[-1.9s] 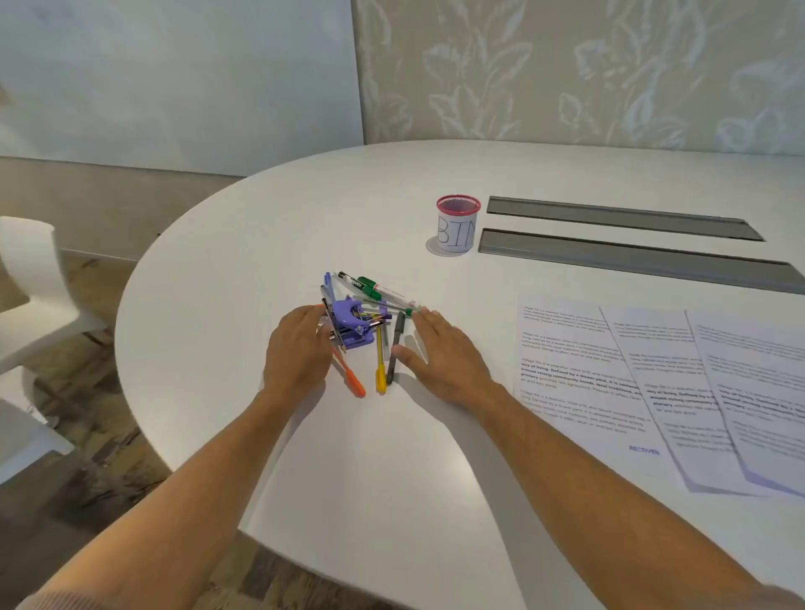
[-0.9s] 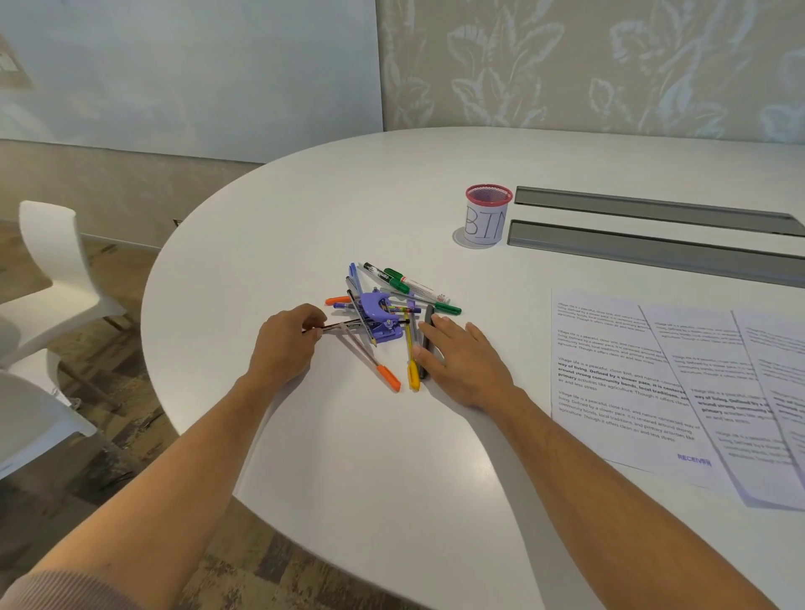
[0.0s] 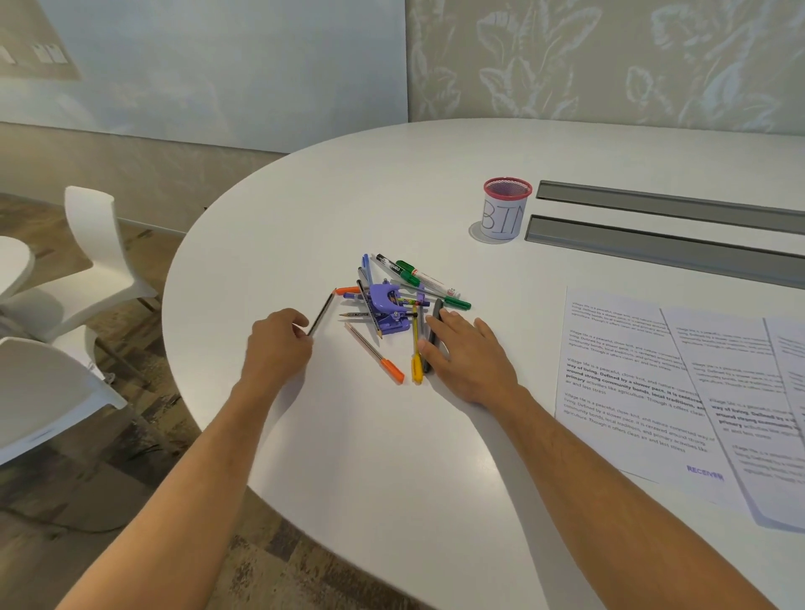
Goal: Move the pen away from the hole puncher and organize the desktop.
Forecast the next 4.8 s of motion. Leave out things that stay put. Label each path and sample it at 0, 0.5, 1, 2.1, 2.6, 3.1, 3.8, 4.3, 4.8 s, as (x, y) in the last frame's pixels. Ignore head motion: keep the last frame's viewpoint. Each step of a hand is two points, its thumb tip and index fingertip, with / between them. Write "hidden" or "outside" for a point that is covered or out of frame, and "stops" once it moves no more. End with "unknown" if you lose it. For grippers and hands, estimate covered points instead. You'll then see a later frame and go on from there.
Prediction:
black pencil: (322, 313) (337, 348) stops
dark gray pencil: (353, 314) (356, 316) (349, 311) (299, 343) stops
patterned pen with purple cap: (409, 302) (409, 302) (409, 302) (409, 302) (362, 302) (327, 306) (331, 316) (334, 316) (336, 308)
left hand: (302, 338)/(307, 324) (355, 314)/(354, 303) (316, 311)/(320, 313) (348, 297)/(348, 284) (338, 300)/(342, 300) (302, 308)/(306, 307) (321, 333)/(317, 333) (341, 315)/(321, 302) (345, 312)/(340, 312)

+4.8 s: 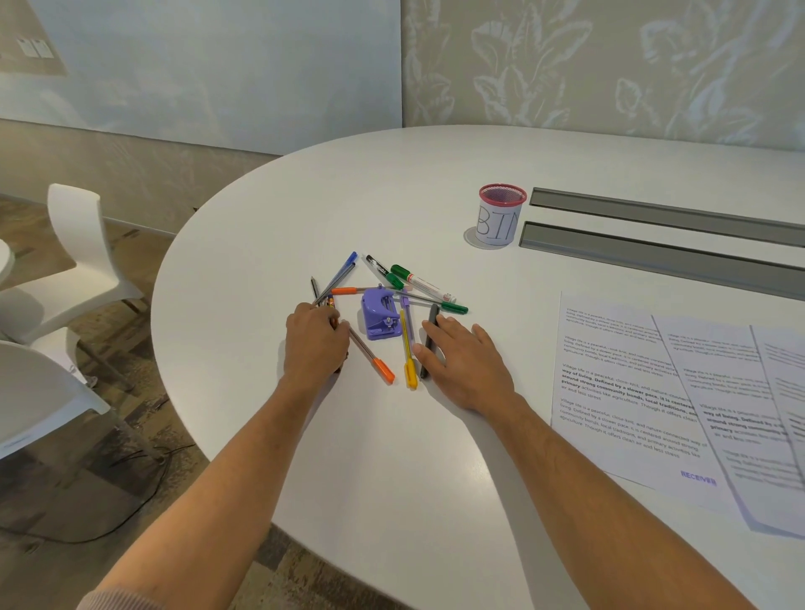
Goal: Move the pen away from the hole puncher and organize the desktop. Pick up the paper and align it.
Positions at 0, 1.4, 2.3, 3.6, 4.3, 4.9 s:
purple hole puncher: (381, 313) (405, 303) (550, 353) (615, 374) stops
stack of printed paper sheets: (682, 402) (682, 402) (682, 402) (682, 402) outside (796, 430)
patterned pen with purple cap: (332, 312) (356, 337) stops
left hand: (341, 317)/(336, 316) (398, 285)/(395, 299) (535, 334)/(533, 349) (672, 388)/(636, 359) (688, 418)/(631, 350) (693, 390)/(665, 362)
right hand: (419, 344)/(425, 321) (452, 324)/(458, 306) (639, 419)/(668, 389) outside outside (761, 443)/(779, 415)

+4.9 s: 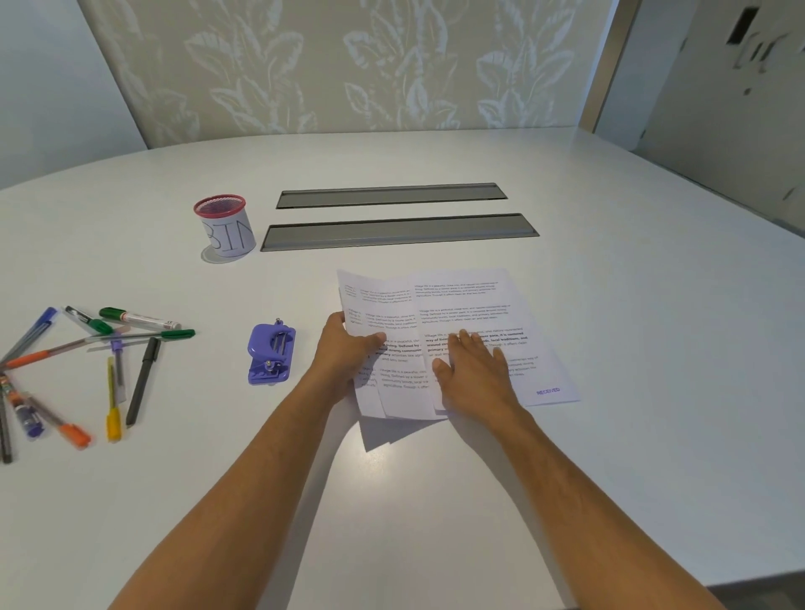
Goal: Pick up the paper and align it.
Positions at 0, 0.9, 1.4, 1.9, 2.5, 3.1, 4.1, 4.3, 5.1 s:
stack of printed paper sheets: (443, 340) (425, 342) (435, 309) (454, 203) (443, 256) (442, 254) (426, 212) (423, 202) (465, 275)
left hand: (383, 335)/(364, 320) (397, 345)/(386, 319) (390, 328)/(384, 288) (403, 253)/(387, 216) (408, 252)/(383, 226) (406, 256)/(394, 234) (409, 254)/(402, 242) (420, 253)/(406, 240) (379, 268)/(366, 247)
right hand: (438, 357)/(452, 331) (419, 354)/(436, 328) (487, 310)/(480, 292) (513, 227)/(520, 203) (494, 273)/(500, 238) (490, 281)/(494, 249) (503, 292)/(535, 269) (500, 299)/(508, 275) (553, 286)/(555, 263)

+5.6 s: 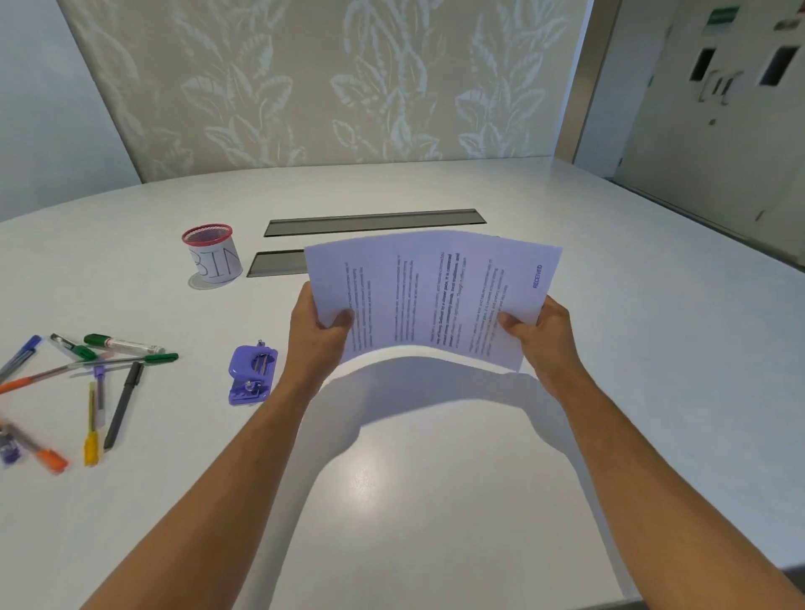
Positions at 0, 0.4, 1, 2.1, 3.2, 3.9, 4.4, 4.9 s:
stack of printed paper sheets: (431, 297) (430, 296) (442, 258) (407, 265) (413, 220) (436, 275) (421, 298) (423, 298)
left hand: (350, 311)/(337, 285) (356, 322)/(343, 294) (376, 323)/(358, 295) (350, 273)/(341, 246) (385, 282)/(363, 263) (340, 280)/(325, 260) (345, 315)/(335, 291) (348, 318)/(338, 292)
right hand: (501, 315)/(505, 295) (495, 326)/(499, 306) (473, 311)/(480, 293) (458, 275)/(452, 248) (467, 311)/(471, 290) (504, 297)/(508, 275) (485, 318)/(491, 299) (484, 322)/(493, 304)

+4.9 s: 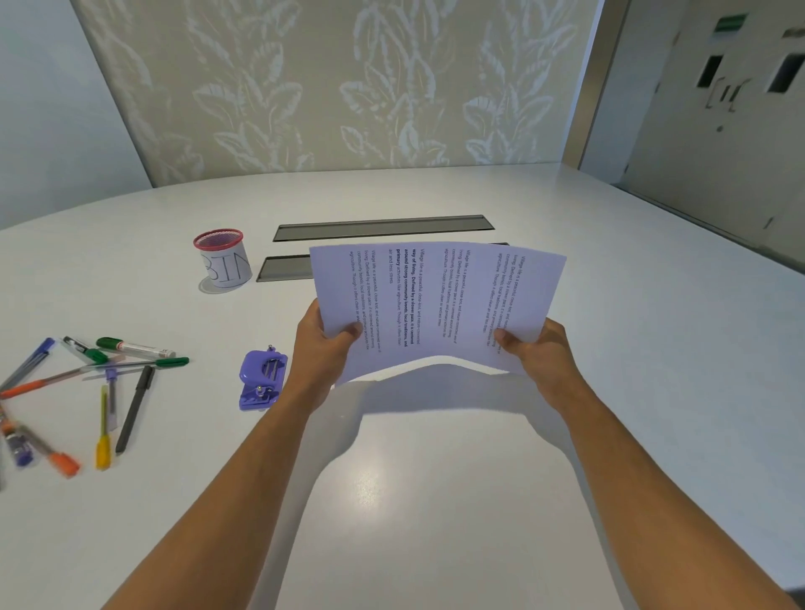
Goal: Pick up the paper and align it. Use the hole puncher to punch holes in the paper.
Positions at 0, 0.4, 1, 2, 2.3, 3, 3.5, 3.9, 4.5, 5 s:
purple hole puncher: (262, 379) (262, 379) (262, 379) (259, 381) (266, 380) (326, 376) stops
stack of printed paper sheets: (434, 304) (435, 289) (441, 284) (418, 356) (415, 366) (424, 371) (424, 375) (413, 378) (403, 384) (401, 385)
left hand: (359, 324)/(349, 298) (377, 322)/(360, 296) (393, 343)/(376, 320) (259, 351)/(249, 372) (272, 354)/(255, 377) (334, 351)/(320, 374) (337, 354)/(318, 375) (340, 353)/(317, 368) (342, 352)/(326, 359) (324, 331)/(316, 355)
right hand: (495, 330)/(504, 311) (501, 314)/(509, 302) (473, 306)/(488, 289) (451, 336)/(445, 328) (444, 345)/(439, 338) (451, 348)/(445, 340) (449, 351)/(441, 344) (439, 352)/(431, 343) (429, 358)/(422, 349) (427, 356)/(420, 350)

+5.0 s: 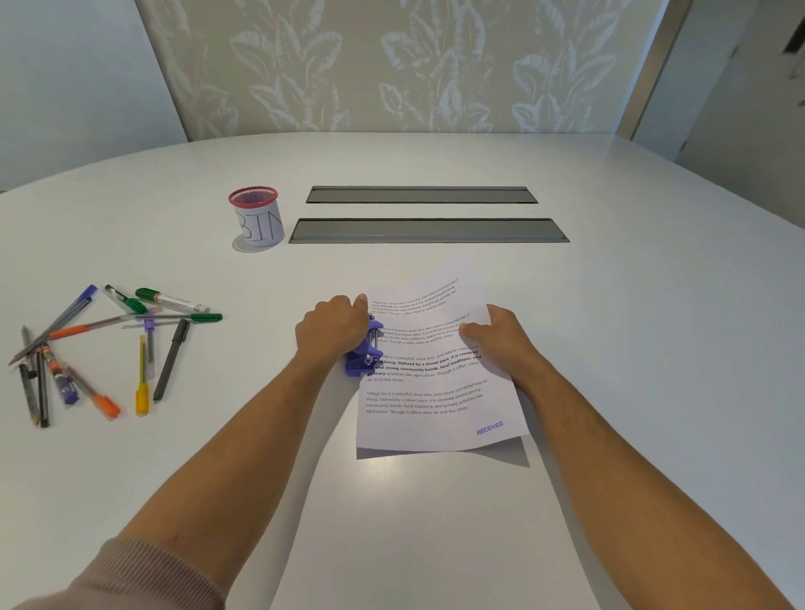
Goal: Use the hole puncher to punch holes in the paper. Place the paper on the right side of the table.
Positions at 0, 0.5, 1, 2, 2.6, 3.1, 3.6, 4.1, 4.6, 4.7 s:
purple hole puncher: (364, 348) (367, 346) (364, 344) (369, 350) (388, 359) stops
stack of printed paper sheets: (431, 360) (432, 361) (431, 363) (441, 354) (479, 338) (497, 285) (524, 262) (485, 208) (529, 235) (545, 243)
left hand: (357, 298)/(347, 321) (352, 309)/(351, 304) (352, 310)/(352, 296) (359, 307)/(355, 318) (397, 278)/(387, 277) (447, 269)/(431, 245) (460, 271)/(448, 247) (449, 257)/(428, 244) (470, 272)/(444, 255) (447, 258)/(426, 244)
right hand: (462, 332)/(454, 325) (461, 329)/(457, 321) (460, 330)/(457, 322) (471, 330)/(467, 317) (513, 317)/(508, 302) (540, 273)/(542, 254) (553, 283)/(579, 264) (569, 300)/(605, 285) (596, 301)/(604, 276) (616, 298)/(624, 272)

